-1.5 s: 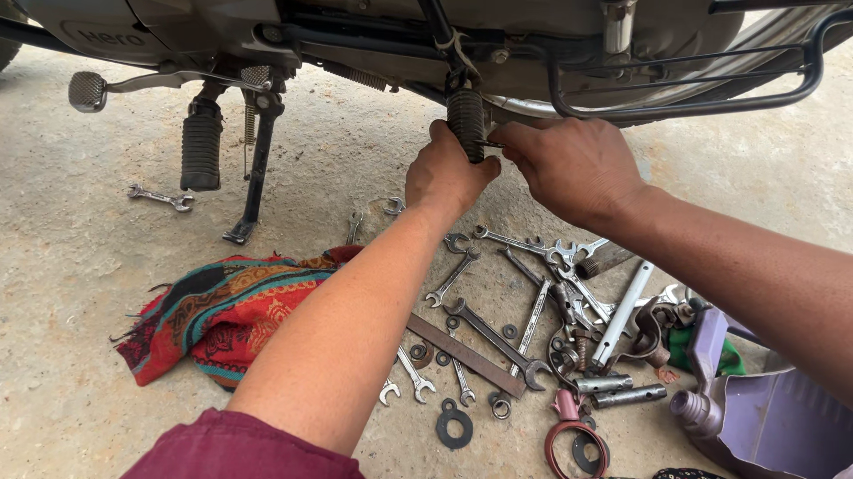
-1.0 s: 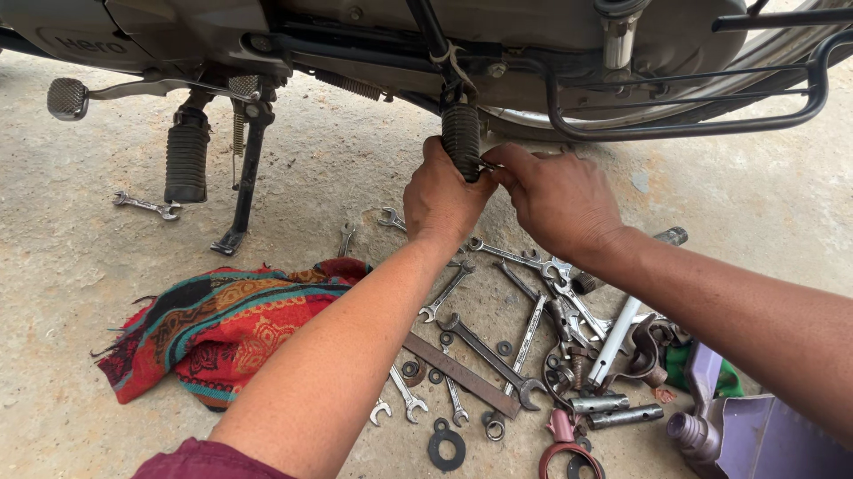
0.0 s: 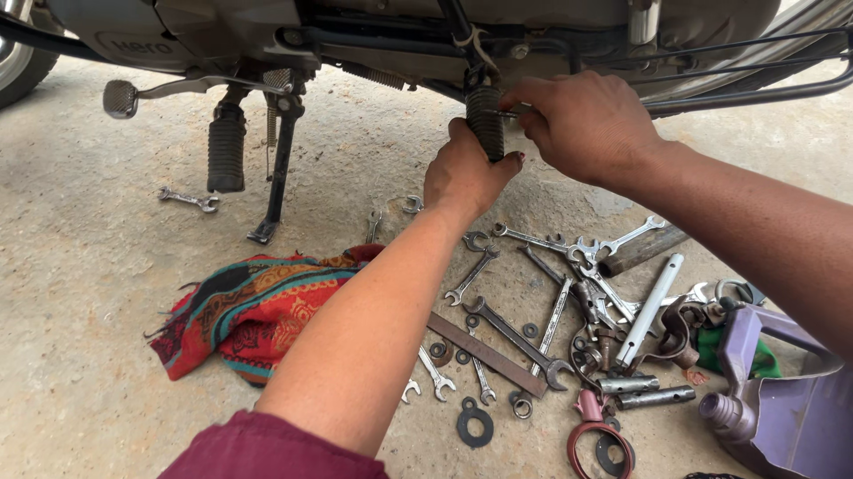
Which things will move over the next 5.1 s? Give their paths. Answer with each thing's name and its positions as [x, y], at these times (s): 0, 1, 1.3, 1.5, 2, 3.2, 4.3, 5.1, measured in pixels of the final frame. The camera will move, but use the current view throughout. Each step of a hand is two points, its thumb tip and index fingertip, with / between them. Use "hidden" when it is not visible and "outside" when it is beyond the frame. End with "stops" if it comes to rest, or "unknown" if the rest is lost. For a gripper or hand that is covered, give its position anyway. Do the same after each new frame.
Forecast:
green-handled screwdriver: [514, 114] [559, 122] [546, 114] [537, 108] [514, 93] [517, 92] [506, 93] [511, 98]
ribbed black rubber folding footpeg: [485, 122] [494, 120] [490, 115] [489, 117] [489, 112] [484, 105] stops
left hand: [519, 162]/[467, 136] [512, 168]/[457, 94] [510, 165]/[456, 104] [508, 166]/[453, 99] [518, 137]/[475, 112] [513, 126]/[475, 134] [509, 132]/[463, 136] [511, 123]/[500, 137]
right hand: [520, 118]/[509, 107] [583, 137]/[570, 126] [526, 87]/[512, 82] [539, 97]/[517, 92] [528, 92]/[515, 85] [528, 96]/[518, 84] [520, 92]/[509, 86] [526, 97]/[517, 93]

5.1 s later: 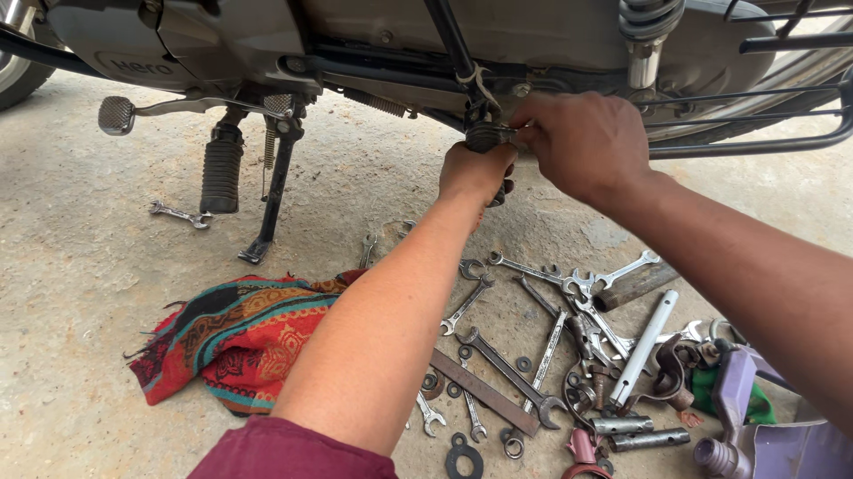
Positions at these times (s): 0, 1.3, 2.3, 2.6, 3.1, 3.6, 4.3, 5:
red patterned cloth: [247, 339] [247, 339] [247, 339] [299, 370] [283, 332] [283, 332] [348, 360] [413, 305]
green-handled screwdriver: [516, 129] [511, 124] [534, 129] [528, 138] [575, 260] [558, 280] [537, 305] [537, 282]
ribbed black rubber folding footpeg: [484, 136] [490, 134] [511, 168] stops
left hand: [514, 152]/[502, 164] [514, 156]/[470, 152] [399, 283]/[419, 234] [318, 333]/[320, 326] [496, 300]/[504, 295] [447, 344]/[448, 327] [427, 304]/[424, 315] [413, 161]/[430, 169]
right hand: [530, 130]/[521, 124] [527, 126]/[523, 123] [552, 134]/[531, 123] [537, 147]/[520, 132] [589, 266]/[582, 253] [635, 307]/[622, 304] [543, 311]/[535, 297] [506, 316]/[512, 279]

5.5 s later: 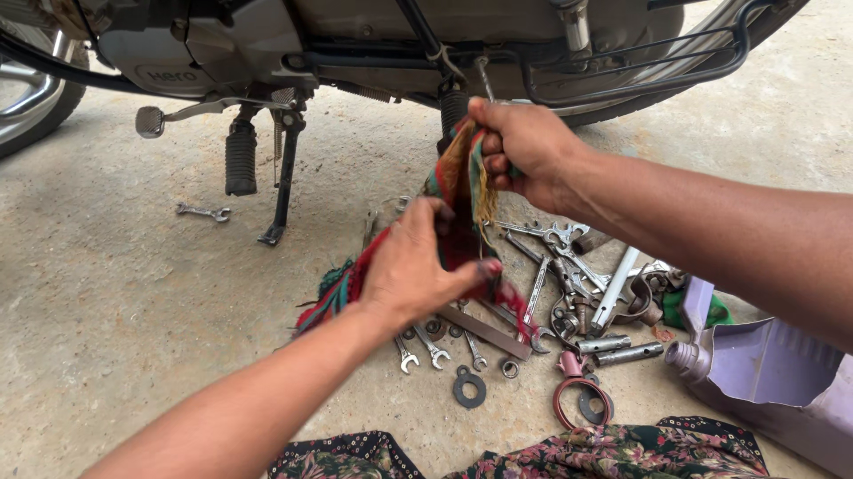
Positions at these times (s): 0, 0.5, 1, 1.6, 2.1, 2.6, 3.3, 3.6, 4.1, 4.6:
red patterned cloth: [446, 233] [401, 230] [424, 262] [418, 253] [423, 249] [470, 214] [461, 219] [455, 205] [454, 209] [463, 210]
green-handled screwdriver: [496, 109] [502, 114] [585, 114] hidden hidden hidden hidden hidden hidden hidden
ribbed black rubber folding footpeg: [453, 112] [453, 112] [453, 112] [453, 112] [453, 112] [453, 112] [440, 112] stops
left hand: [489, 254]/[434, 204] [482, 216]/[419, 182] [460, 166]/[481, 164] [508, 132]/[493, 131] [466, 70]/[473, 71] [565, 148]/[533, 125] [466, 122]/[429, 119] [466, 125]/[445, 134] [460, 129]/[443, 130] [469, 131]/[467, 134]
right hand: [473, 105]/[469, 132] [475, 88]/[463, 112] [573, 121]/[578, 133] [517, 131]/[509, 145] [511, 93]/[529, 130] [543, 76]/[530, 103] [461, 88]/[481, 73] [452, 72]/[456, 62] [457, 79]/[472, 67] [484, 91]/[496, 79]

